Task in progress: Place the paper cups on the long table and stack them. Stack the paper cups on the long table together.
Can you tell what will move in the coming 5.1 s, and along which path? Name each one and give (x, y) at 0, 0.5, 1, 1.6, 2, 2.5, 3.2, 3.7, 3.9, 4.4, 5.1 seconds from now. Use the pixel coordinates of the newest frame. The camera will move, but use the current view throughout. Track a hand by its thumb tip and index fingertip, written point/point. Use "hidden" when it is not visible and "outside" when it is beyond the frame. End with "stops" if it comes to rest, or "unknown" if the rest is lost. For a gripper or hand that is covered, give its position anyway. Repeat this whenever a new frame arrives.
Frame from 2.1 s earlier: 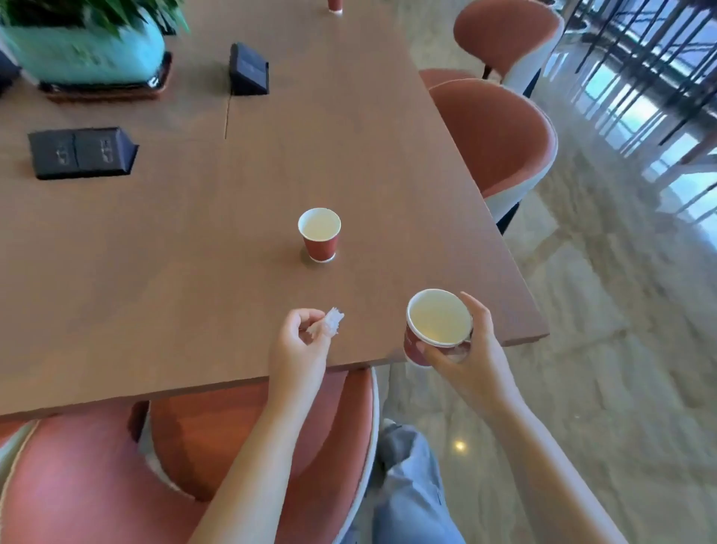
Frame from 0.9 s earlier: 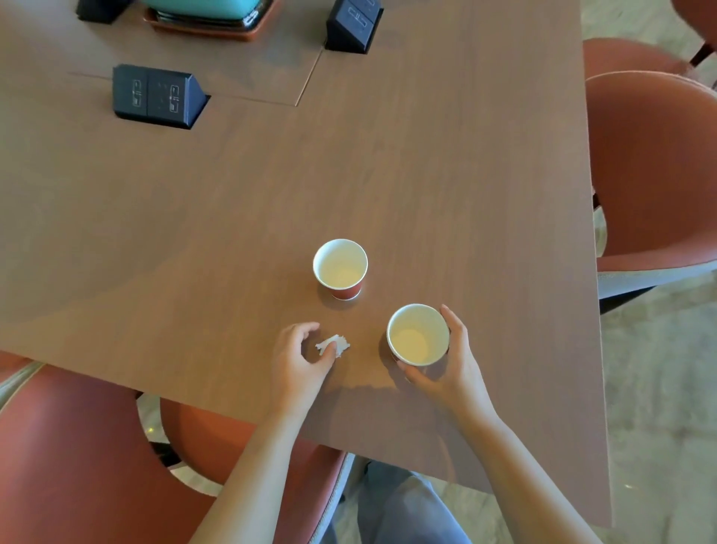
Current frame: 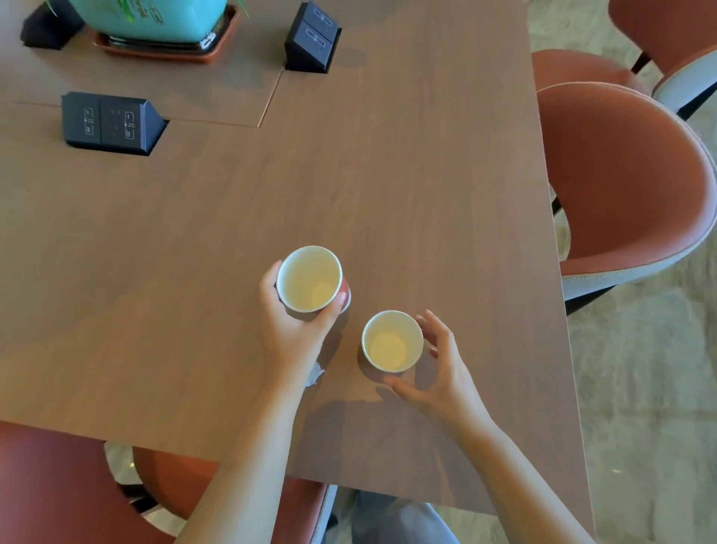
stack of red paper cups: (391, 342) (393, 350) (395, 357) (397, 364) (329, 375) (197, 429) (174, 494) outside outside outside outside
red paper cup: (313, 282) (391, 327) (398, 344) (402, 354) (336, 360) (191, 399) (166, 459) outside outside outside outside
crumpled white tissue: (315, 375) (315, 375) (315, 375) (315, 375) (315, 375) (315, 375) (323, 425) outside outside outside outside
left hand: (346, 295)/(289, 260) (419, 364)/(373, 288) (418, 377)/(388, 310) (425, 386)/(394, 328) (359, 397)/(318, 342) (225, 423)/(164, 402) (202, 486)/(149, 462) outside outside outside outside
right hand: (381, 381)/(422, 310) (424, 384)/(472, 317) (428, 394)/(474, 330) (410, 375)/(422, 330) (365, 376)/(367, 336) (298, 385)/(292, 360) (315, 422)/(313, 423) outside outside outside outside

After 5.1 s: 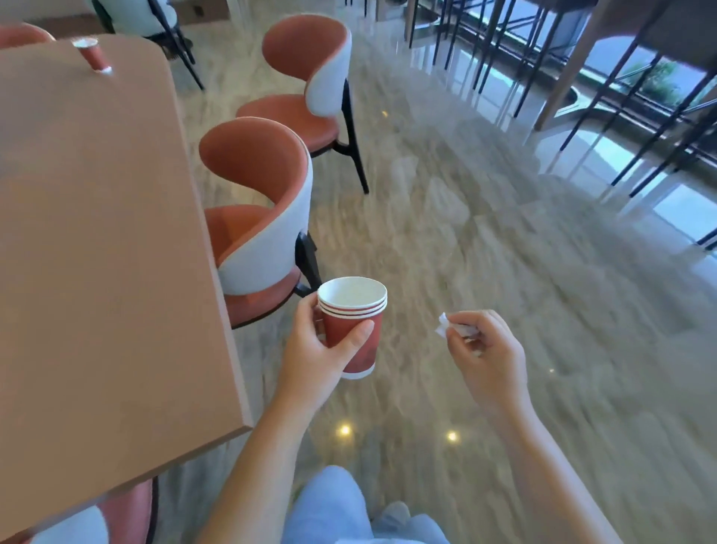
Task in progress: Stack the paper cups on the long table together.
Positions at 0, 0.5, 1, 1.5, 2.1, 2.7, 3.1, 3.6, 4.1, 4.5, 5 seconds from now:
stack of red paper cups: (352, 331) (392, 169) (400, 87) (434, 19) outside outside outside outside outside outside outside
red paper cup: (353, 296) (394, 147) (401, 73) (435, 7) outside outside outside outside outside outside outside
crumpled white tissue: (450, 326) (455, 174) (445, 101) (466, 24) outside outside outside outside outside outside outside
left hand: (377, 324)/(342, 294) (407, 157)/(381, 148) (411, 77)/(391, 78) (445, 10)/(425, 11) outside outside outside outside outside outside outside
right hand: (448, 333)/(445, 327) (452, 178)/(450, 169) (441, 107)/(442, 95) (465, 31)/(465, 16) outside outside outside outside outside outside outside

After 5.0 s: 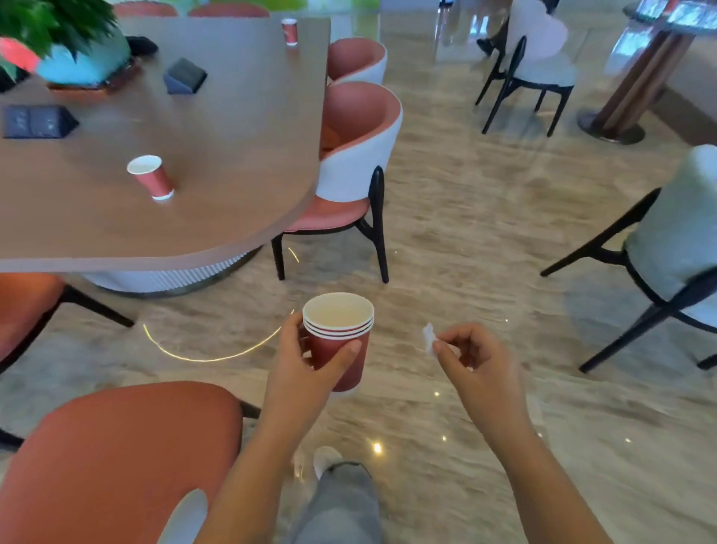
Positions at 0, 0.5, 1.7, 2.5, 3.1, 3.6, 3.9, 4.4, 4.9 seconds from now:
stack of red paper cups: (337, 345) (230, 233) (126, 187) (112, 183) (107, 183) (108, 177) (112, 170) (115, 151) (127, 151)
red paper cup: (338, 313) (225, 212) (117, 176) (106, 177) (105, 180) (110, 171) (118, 166) hidden hidden
red paper cup: (152, 177) (152, 177) (152, 177) (152, 177) (156, 177) (132, 148) (128, 148) (137, 160) (148, 159)
crumpled white tissue: (431, 339) (291, 204) (210, 177) (203, 189) stops
left hand: (354, 349)/(319, 309) (243, 228)/(210, 211) (140, 183)/(101, 181) (132, 186)/(90, 177) (131, 184)/(90, 179) (133, 184)/(93, 167) (136, 178)/(98, 157) (139, 154)/(105, 136) (152, 158)/(115, 131)
right hand: (431, 343)/(435, 342) (296, 208)/(291, 201) (210, 179)/(210, 175) (189, 177)/(184, 167) (145, 177)/(141, 151) (124, 140)/(126, 116) (123, 131)/(119, 119) (136, 144)/(125, 143) (146, 146)/(135, 148)

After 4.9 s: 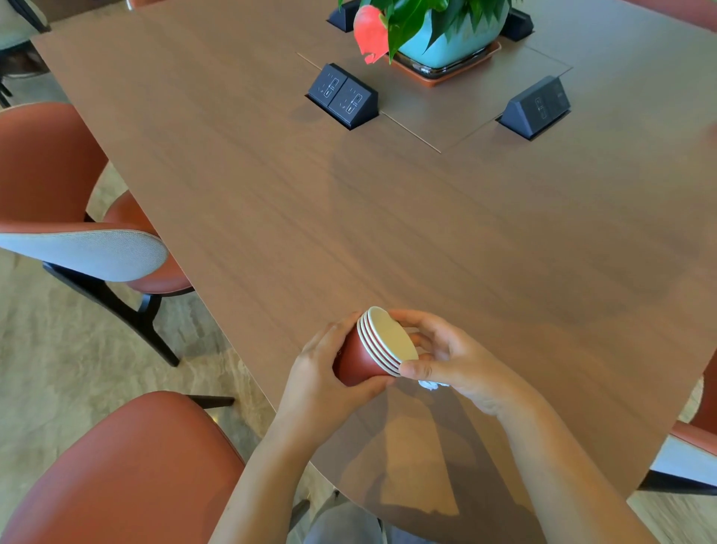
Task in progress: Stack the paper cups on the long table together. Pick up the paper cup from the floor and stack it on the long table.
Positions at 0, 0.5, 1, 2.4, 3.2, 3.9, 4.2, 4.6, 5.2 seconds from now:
stack of red paper cups: (365, 353) (344, 370) (351, 399) outside outside outside outside outside outside
red paper cup: (390, 337) (359, 348) (365, 375) outside outside outside outside outside outside
crumpled white tissue: (431, 384) (431, 384) (438, 404) outside outside outside outside outside outside
left hand: (392, 380)/(374, 312) (367, 387)/(337, 335) (372, 415)/(344, 363) outside outside outside outside outside outside
right hand: (399, 370)/(386, 316) (429, 373)/(431, 349) (438, 408)/(436, 404) outside outside outside outside outside outside

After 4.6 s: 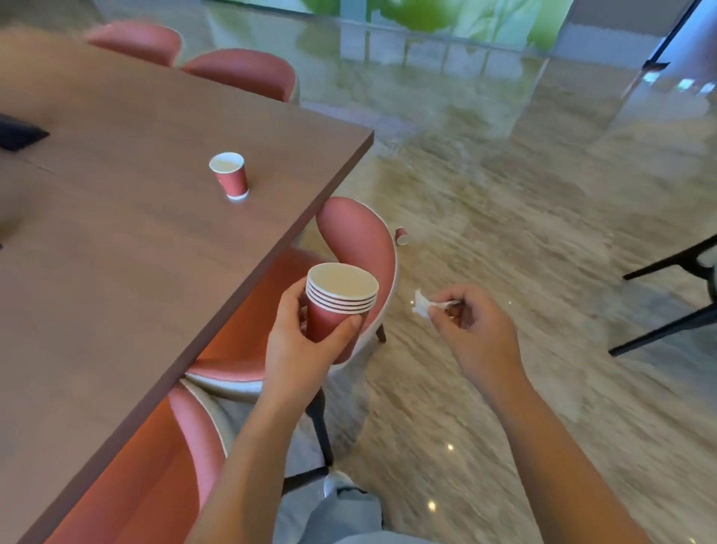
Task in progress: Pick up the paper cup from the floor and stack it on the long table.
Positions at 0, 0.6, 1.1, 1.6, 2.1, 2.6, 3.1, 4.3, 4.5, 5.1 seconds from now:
stack of red paper cups: (336, 313) (279, 223) (267, 172) (249, 180) (242, 197) (236, 204) (230, 211) (266, 196) (270, 192) (270, 183)
red paper cup: (343, 283) (275, 201) (257, 156) (238, 167) (230, 186) (223, 193) (218, 200) (265, 188) hidden hidden
red paper cup: (230, 176) (230, 176) (230, 176) (230, 176) (230, 176) (230, 176) (232, 173) (269, 158) (271, 167) (269, 182)
crumpled white tissue: (426, 305) (334, 192) (310, 152) (292, 171) (285, 190) stops
left hand: (356, 321)/(320, 278) (294, 223)/(261, 206) (278, 166)/(242, 163) (260, 174)/(223, 174) (253, 193)/(216, 194) (247, 200)/(209, 202) (242, 204)/(203, 209) (287, 203)/(250, 183) (291, 197)/(254, 176) (292, 183)/(252, 169)
right hand: (426, 304)/(432, 302) (334, 197)/(340, 190) (307, 155)/(313, 151) (290, 171)/(296, 172) (289, 188)/(288, 186) (245, 172)/(243, 151) (227, 174)/(230, 152) (279, 150)/(269, 132) (281, 157)/(267, 145) (278, 176)/(264, 172)

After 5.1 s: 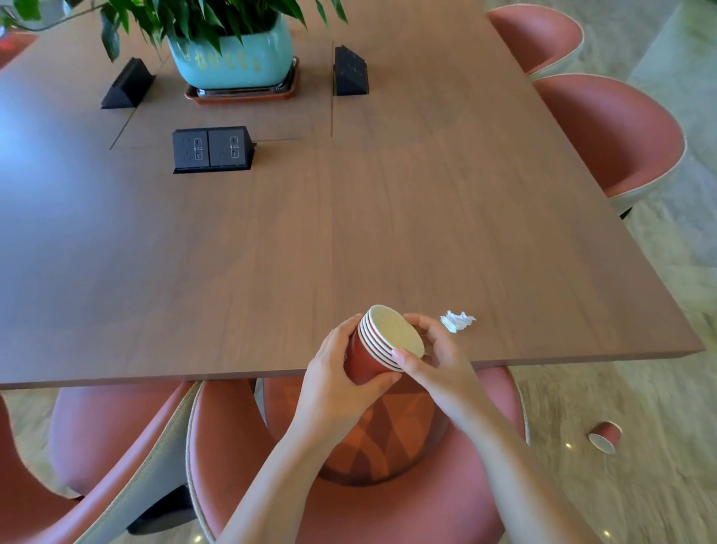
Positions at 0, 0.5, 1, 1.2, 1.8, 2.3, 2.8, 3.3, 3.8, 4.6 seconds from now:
stack of red paper cups: (373, 351) (350, 347) (349, 349) (358, 354) (444, 475) outside outside outside (696, 319) outside
red paper cup: (394, 332) (360, 325) (358, 329) (368, 334) (470, 438) outside outside outside (684, 292) (703, 395)
crumpled white tissue: (457, 321) (457, 321) (451, 336) (451, 354) (548, 521) outside outside outside (695, 314) (688, 331)
left hand: (402, 374)/(372, 315) (368, 369)/(338, 322) (366, 373)/(336, 325) (374, 379)/(346, 328) (465, 506)/(441, 424) outside outside outside (716, 324)/(665, 295) outside/(711, 401)
right hand: (391, 353)/(397, 321) (435, 323)/(438, 311) (448, 338)/(446, 334) (451, 354)/(445, 352) (539, 511)/(547, 515) outside outside outside (691, 311)/(693, 311) outside

